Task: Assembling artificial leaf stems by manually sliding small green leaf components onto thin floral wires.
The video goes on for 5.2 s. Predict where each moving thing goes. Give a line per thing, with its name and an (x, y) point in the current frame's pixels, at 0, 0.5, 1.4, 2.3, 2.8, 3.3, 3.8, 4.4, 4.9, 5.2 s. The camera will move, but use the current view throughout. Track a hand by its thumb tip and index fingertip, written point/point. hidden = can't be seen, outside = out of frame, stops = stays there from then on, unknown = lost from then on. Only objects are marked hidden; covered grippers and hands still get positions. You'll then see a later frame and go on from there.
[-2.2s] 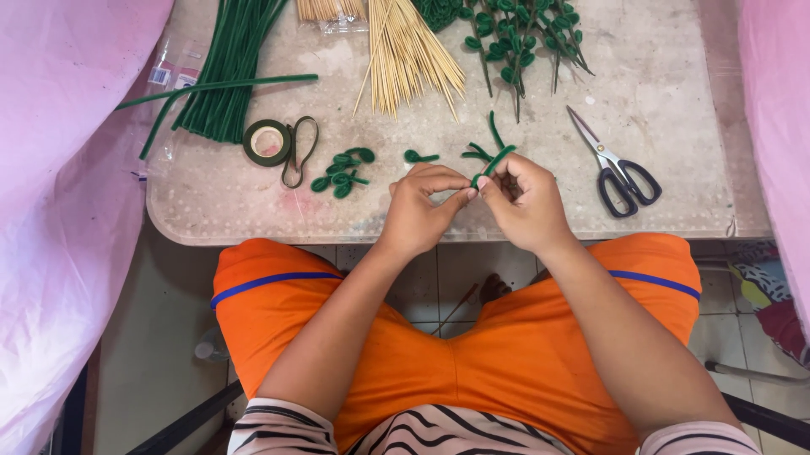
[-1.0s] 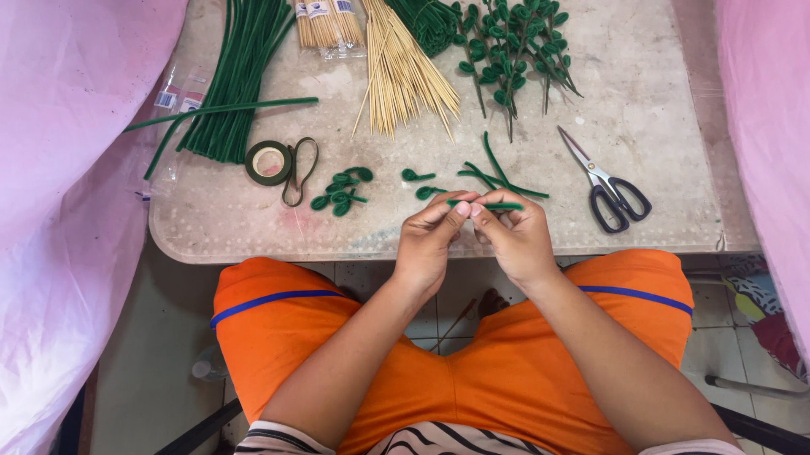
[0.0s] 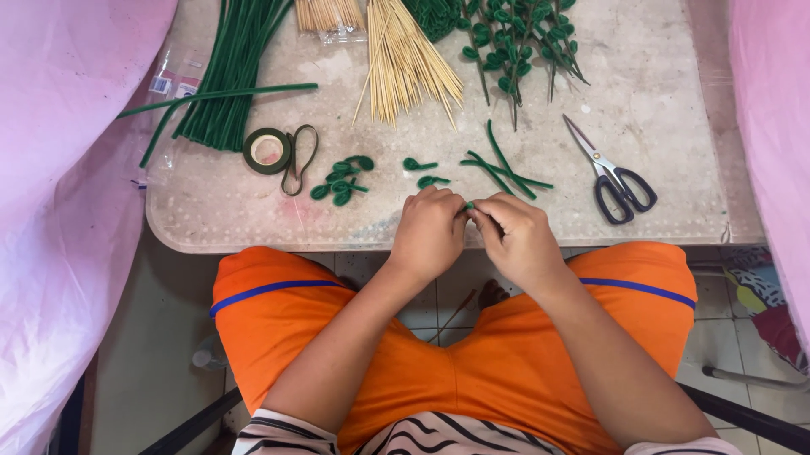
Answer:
short green pipe cleaner: (470, 206) (476, 204) (473, 230) (462, 225) (459, 222) (454, 226) (436, 184) stops
short green pipe cleaner: (491, 173) (491, 173) (491, 173) (491, 173) (491, 173) (491, 173) (500, 189) (470, 217) (491, 231) (488, 215)
left hand: (461, 216)/(459, 220) (476, 213)/(475, 225) (473, 243)/(476, 248) (454, 232)/(457, 237) (449, 233)/(453, 239) (451, 237)/(453, 240) (435, 193)/(431, 181) (467, 192)/(471, 208) (480, 216)/(489, 218) (472, 198)/(481, 206)
right hand: (475, 207)/(469, 214) (481, 191)/(480, 195) (473, 225)/(466, 223) (476, 228)/(459, 212) (466, 224)/(473, 226) (465, 222)/(474, 237) (502, 196)/(511, 184) (474, 221)/(479, 203) (493, 202)/(488, 197) (484, 202)/(477, 199)

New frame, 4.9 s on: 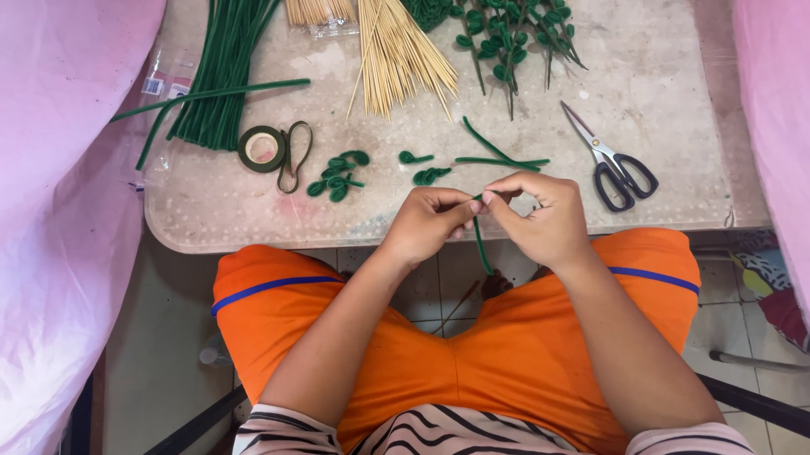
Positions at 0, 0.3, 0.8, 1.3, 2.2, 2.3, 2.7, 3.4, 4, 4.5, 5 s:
short green pipe cleaner: (477, 225) (475, 208) (486, 212) (488, 210) (488, 210) (488, 208) (486, 208) (484, 215) (484, 210) (475, 222) (479, 234)
left hand: (476, 208)/(485, 210) (466, 190)/(476, 198) (476, 208)/(474, 211) (484, 203)/(474, 224) (476, 206)/(466, 227) (476, 203)/(476, 222) (474, 208)/(485, 212) (473, 204)/(467, 235) (475, 207)/(483, 212) (463, 223)/(475, 229) (466, 202)/(475, 206)
right hand: (488, 194)/(482, 189) (478, 194)/(471, 192) (482, 210)/(476, 205) (485, 207)/(484, 207) (491, 207)/(487, 207) (495, 206)/(489, 208) (493, 205)/(487, 208) (490, 212)/(484, 214) (487, 207)/(483, 208) (483, 211)/(479, 215) (487, 221)/(475, 227)

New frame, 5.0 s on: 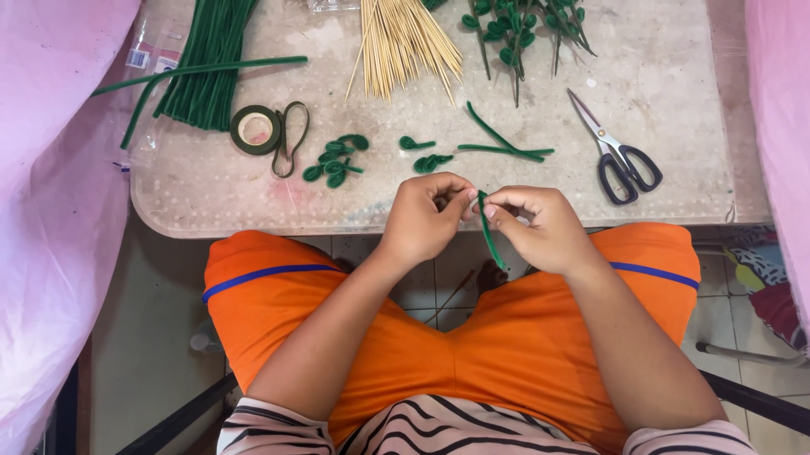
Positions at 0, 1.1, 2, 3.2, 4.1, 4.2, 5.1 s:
short green pipe cleaner: (486, 224) (489, 181) (476, 216) (482, 198) (487, 198) (495, 192) (471, 203)
left hand: (471, 190)/(480, 194) (475, 203)/(478, 186) (450, 230)/(453, 238) (471, 201)/(465, 212) (488, 216)/(495, 219) (483, 197)/(494, 220) (457, 187)/(476, 199)
right hand: (491, 211)/(479, 216) (478, 201)/(478, 206) (473, 227)/(466, 225) (492, 194)/(494, 195) (490, 187)/(501, 203) (479, 195)/(489, 212) (483, 201)/(483, 198)

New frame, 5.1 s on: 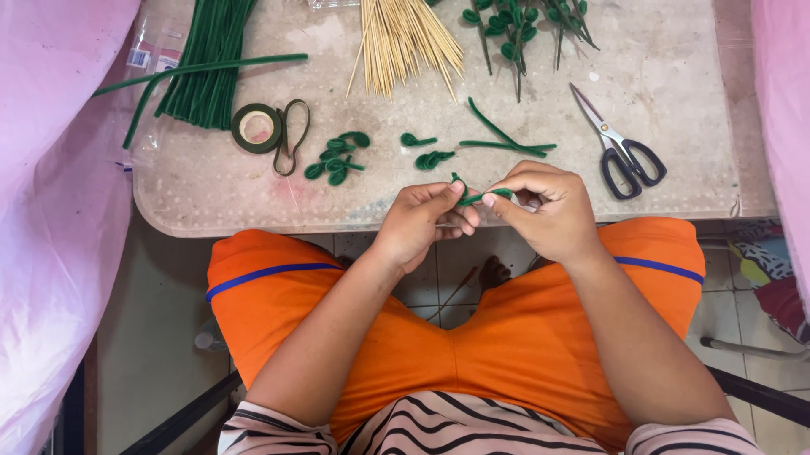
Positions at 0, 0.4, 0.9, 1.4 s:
short green pipe cleaner: (473, 198) (477, 203) (470, 219) (477, 246)
left hand: (459, 183)/(478, 195) (479, 214)/(487, 229) (475, 250)/(475, 265) (481, 261)/(477, 279)
right hand: (486, 196)/(486, 193) (488, 199)/(491, 200) (467, 232)/(462, 224) (482, 244)/(476, 241)

